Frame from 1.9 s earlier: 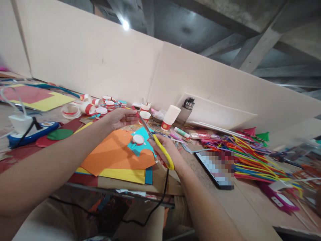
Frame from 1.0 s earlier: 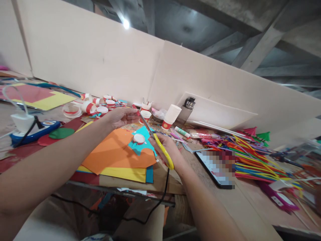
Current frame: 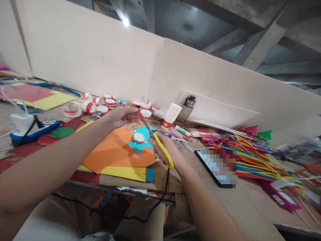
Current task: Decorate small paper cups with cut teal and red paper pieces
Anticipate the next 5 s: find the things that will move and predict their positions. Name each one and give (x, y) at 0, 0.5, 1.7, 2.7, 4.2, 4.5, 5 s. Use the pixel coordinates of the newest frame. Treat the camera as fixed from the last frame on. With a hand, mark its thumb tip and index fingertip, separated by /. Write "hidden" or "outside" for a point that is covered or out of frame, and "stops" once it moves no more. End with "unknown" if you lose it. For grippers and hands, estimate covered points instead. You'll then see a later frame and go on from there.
scissors with yellow and red handles: (153, 137) (153, 136) (153, 137) (153, 136) (153, 137) (152, 136) (167, 129)
small red paper strip: (138, 112) (138, 113) (138, 112) (138, 112) (138, 112) (138, 111) (146, 127)
left hand: (137, 110)/(137, 108) (137, 111)/(138, 109) (137, 110)/(138, 109) (137, 110)/(137, 109) (137, 110)/(138, 109) (136, 109)/(137, 109) (149, 129)/(146, 131)
right hand: (150, 140)/(154, 145) (149, 139)/(152, 144) (148, 139)/(152, 145) (149, 139)/(152, 145) (149, 139)/(150, 144) (150, 141)/(151, 143) (156, 131)/(162, 124)

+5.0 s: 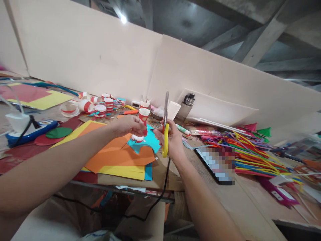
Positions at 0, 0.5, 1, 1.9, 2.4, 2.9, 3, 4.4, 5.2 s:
scissors with yellow and red handles: (166, 127) (160, 129) (165, 127) (153, 134) (153, 134) (153, 134) (153, 135) (144, 149) (144, 149)
small red paper strip: (144, 126) (151, 133) (154, 132) (137, 118) (137, 117) (136, 117) (136, 117) (151, 126) hidden
left hand: (147, 128)/(145, 129) (151, 141)/(151, 140) (155, 134)/(152, 138) (139, 122)/(137, 123) (139, 122)/(135, 123) (138, 121)/(137, 124) (138, 122)/(137, 124) (152, 128)/(147, 131) (140, 135)/(133, 135)
right hand: (155, 129)/(160, 123) (149, 132)/(156, 124) (154, 128)/(161, 122) (148, 138)/(152, 144) (147, 139)/(152, 144) (147, 140)/(150, 144) (147, 140)/(151, 144) (150, 132)/(150, 133) (164, 141)/(161, 143)

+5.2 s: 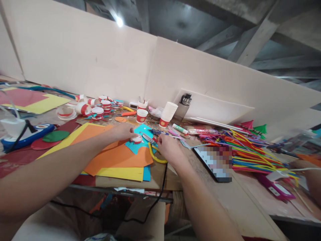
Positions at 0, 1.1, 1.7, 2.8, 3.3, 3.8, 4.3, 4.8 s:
small paper cup with teal wings: (136, 139) (134, 118) (136, 123) (136, 131) (137, 130) (138, 132) (139, 129) (139, 128)
teal paper sheet with cutouts: (142, 137) (142, 137) (142, 137) (142, 137) (142, 137) (142, 137) (151, 125) (150, 123)
blue hot glue gun: (157, 133) (157, 133) hidden (162, 129) (168, 125) (165, 130) hidden hidden
left hand: (138, 136)/(131, 137) (133, 116)/(132, 117) (136, 121)/(137, 121) (137, 131)/(138, 130) (138, 129)/(137, 129) (138, 130)/(136, 127) (142, 127)/(141, 127) (143, 125)/(141, 127)
right hand: (161, 141)/(159, 143) (151, 147)/(149, 149) (148, 138)/(149, 141) (165, 135)/(163, 130) (170, 131)/(174, 127) (167, 134)/(170, 129) (156, 128)/(159, 124) (159, 122)/(161, 122)

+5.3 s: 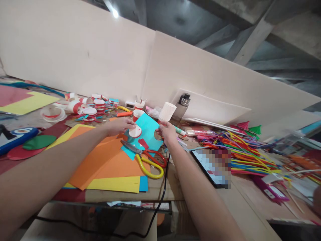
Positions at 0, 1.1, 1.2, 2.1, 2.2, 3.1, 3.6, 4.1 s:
small paper cup with teal wings: (135, 131) (134, 131) (134, 131) (132, 128) (131, 125) (132, 122) stops
left hand: (138, 128)/(137, 128) (137, 127)/(136, 128) (138, 128)/(137, 128) (135, 125)/(134, 125) (134, 122)/(133, 121) (133, 121)/(134, 120) stops
right hand: (159, 124)/(160, 123) (163, 122)/(163, 123) (159, 124)/(157, 131) (145, 153)/(142, 153) (145, 153)/(142, 154) (137, 156)/(151, 165) (149, 143)/(146, 144) (165, 129)/(163, 131)

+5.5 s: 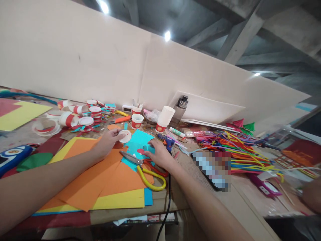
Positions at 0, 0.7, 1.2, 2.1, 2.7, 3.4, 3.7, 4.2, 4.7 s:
scissors with yellow and red handles: (140, 164) (140, 164) (140, 164) (141, 159) (129, 173) (126, 170) stops
small paper cup with teal wings: (124, 137) (119, 131) (120, 134) (118, 130) (112, 126) (115, 128) (114, 126) (117, 129) (121, 132)
teal paper sheet with cutouts: (139, 145) (139, 145) (139, 145) (139, 145) (139, 145) (132, 144) (142, 141) (136, 153) (139, 151)
left hand: (128, 134)/(128, 133) (122, 131)/(121, 127) (125, 132)/(123, 129) (121, 129)/(120, 127) (115, 125)/(116, 124) (118, 125)/(117, 125) (118, 124)/(117, 123) (121, 127)/(120, 127) (124, 131)/(124, 128)
right hand: (145, 152)/(147, 144) (149, 146)/(148, 143) (147, 148)/(145, 144) (150, 172)/(148, 158) (142, 184)/(135, 168) (127, 150)/(129, 145) (123, 147)/(123, 144) (134, 137)/(134, 136) (139, 139)/(145, 132)

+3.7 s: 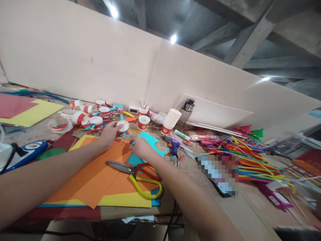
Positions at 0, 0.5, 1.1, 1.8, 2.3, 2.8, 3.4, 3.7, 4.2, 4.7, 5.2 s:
small paper cup with teal wings: (122, 127) (125, 130) (129, 133) (131, 135) (132, 134) (130, 133) (127, 132) (127, 132) (126, 130) (127, 129) (130, 133)
teal paper sheet with cutouts: (148, 143) (142, 154) (144, 152) (147, 149) (146, 148) (142, 145) (142, 146) stops
small red paper strip: (148, 153) (148, 153) (148, 153) (148, 153) (148, 153) (148, 153) (148, 153) (148, 153) (136, 194) (140, 163) (140, 155)
left hand: (126, 125)/(125, 124) (129, 127)/(128, 127) (132, 132)/(131, 129) (134, 132)/(134, 131) (135, 132)/(136, 130) unknown
right hand: (130, 147)/(130, 144) (141, 138)/(141, 137) (145, 140)/(151, 133) (151, 131)/(150, 131) (147, 131)/(146, 130) (144, 130)/(143, 128) (143, 133)/(145, 125) (141, 136)/(140, 131) (139, 196)/(135, 199) (143, 162)/(140, 164) (145, 155)/(144, 157)

